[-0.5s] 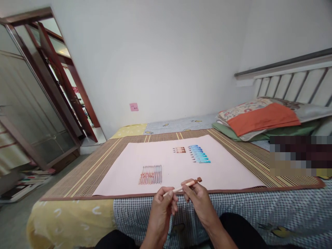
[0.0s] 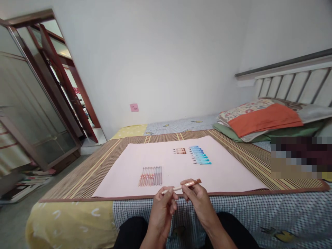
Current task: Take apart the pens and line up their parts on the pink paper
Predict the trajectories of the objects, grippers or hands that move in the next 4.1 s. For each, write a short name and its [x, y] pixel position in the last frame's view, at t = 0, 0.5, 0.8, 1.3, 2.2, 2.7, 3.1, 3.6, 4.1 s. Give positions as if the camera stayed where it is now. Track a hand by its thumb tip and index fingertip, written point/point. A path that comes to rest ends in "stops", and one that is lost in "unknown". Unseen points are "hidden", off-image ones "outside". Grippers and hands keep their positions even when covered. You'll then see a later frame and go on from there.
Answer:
peach pen barrel with brown end: [183, 187] [190, 165] [187, 152] [186, 152] [172, 160] [175, 163] [175, 164] [177, 165] [177, 166]
thin white pen refill: hidden hidden hidden [178, 158] [172, 154] [179, 155] [186, 151] [189, 153] hidden
translucent peach pen grip section: hidden hidden hidden [174, 160] [168, 156] [175, 157] [175, 157] [177, 158] [178, 158]
left hand: [173, 186]/[174, 191] [177, 163]/[180, 172] [177, 152]/[177, 155] [173, 156]/[174, 159] [168, 153]/[171, 157] [173, 154]/[175, 158] [173, 155]/[174, 159] [175, 155]/[175, 158] [177, 156]/[177, 158]
right hand: [183, 185]/[181, 186] [185, 162]/[185, 167] [182, 151]/[182, 155] [181, 151]/[181, 153] [172, 156]/[171, 161] [178, 151]/[179, 154] [190, 148]/[190, 150] [184, 152]/[183, 152] [183, 157]/[180, 158]

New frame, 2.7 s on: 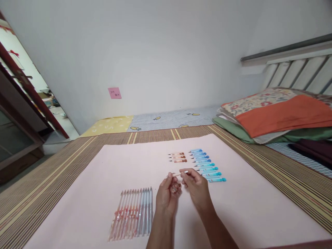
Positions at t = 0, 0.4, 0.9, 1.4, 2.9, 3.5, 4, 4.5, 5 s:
thin white pen refill: [182, 174] [192, 168] [198, 171] hidden hidden hidden [180, 165] [179, 167] [178, 167]
translucent peach pen grip section: [173, 176] [173, 174] [176, 175] [179, 177] [178, 163] stops
left hand: [171, 171]/[173, 178] [169, 171]/[172, 178] [173, 172]/[173, 176] [176, 173]/[176, 175] [168, 175]/[168, 175] stops
right hand: [180, 171]/[180, 172] [201, 164]/[198, 165] [189, 170]/[187, 168] [186, 176]/[181, 177] [184, 161]/[183, 162] [184, 161]/[183, 161] [182, 152]/[179, 159] [186, 168]/[185, 169] [186, 165]/[184, 169]

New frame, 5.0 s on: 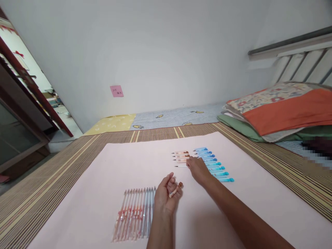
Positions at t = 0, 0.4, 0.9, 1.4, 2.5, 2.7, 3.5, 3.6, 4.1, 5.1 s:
peach pen barrel with brown end: [176, 190] [177, 190] [177, 190] [175, 187] [182, 179] [190, 166] [185, 166] stops
right hand: [190, 164]/[189, 168] [188, 161]/[187, 165] [187, 161]/[187, 164] [185, 165]/[183, 166] [181, 175]/[179, 172] [189, 167]/[186, 167] [184, 163]/[184, 167] stops

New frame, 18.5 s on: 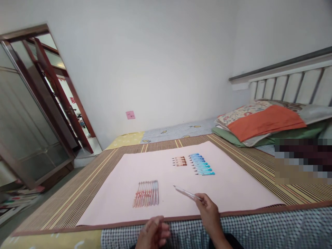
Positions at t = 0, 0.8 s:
translucent grey pen: [188, 194] [179, 170]
left hand: [161, 212]/[163, 214] [174, 171]/[173, 171]
right hand: [195, 196]/[195, 197] [179, 168]/[178, 171]

